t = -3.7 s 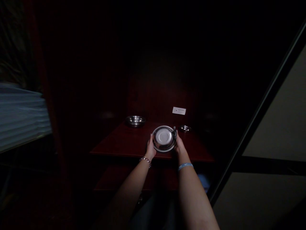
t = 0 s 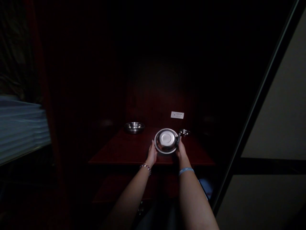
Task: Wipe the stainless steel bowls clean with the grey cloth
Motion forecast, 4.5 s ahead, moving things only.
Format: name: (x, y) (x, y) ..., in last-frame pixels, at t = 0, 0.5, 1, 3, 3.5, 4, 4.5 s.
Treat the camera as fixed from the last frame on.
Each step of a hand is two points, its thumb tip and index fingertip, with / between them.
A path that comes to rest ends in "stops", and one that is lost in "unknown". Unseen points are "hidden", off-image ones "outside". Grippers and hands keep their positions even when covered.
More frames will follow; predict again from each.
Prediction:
stainless steel bowl: (166, 141) (166, 139) (164, 144) (164, 146) stops
grey cloth: (179, 139) (178, 138) (176, 140) (174, 140) (174, 142) (183, 144) (174, 143)
right hand: (179, 136)/(174, 136) (179, 137)/(174, 137) (176, 136)/(170, 139) (174, 136)/(169, 140) (175, 138)/(172, 140) (189, 139)/(182, 142) (174, 138)/(172, 141)

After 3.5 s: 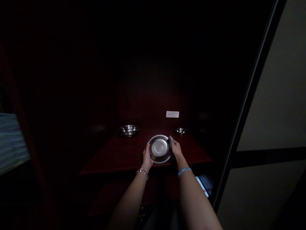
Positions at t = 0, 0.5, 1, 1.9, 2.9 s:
grey cloth: (170, 142) (180, 142) (171, 142) (170, 142) (173, 140)
right hand: (171, 137)/(168, 140) (186, 137)/(179, 140) (170, 137)/(168, 140) (170, 137)/(167, 141) (177, 137)/(177, 142)

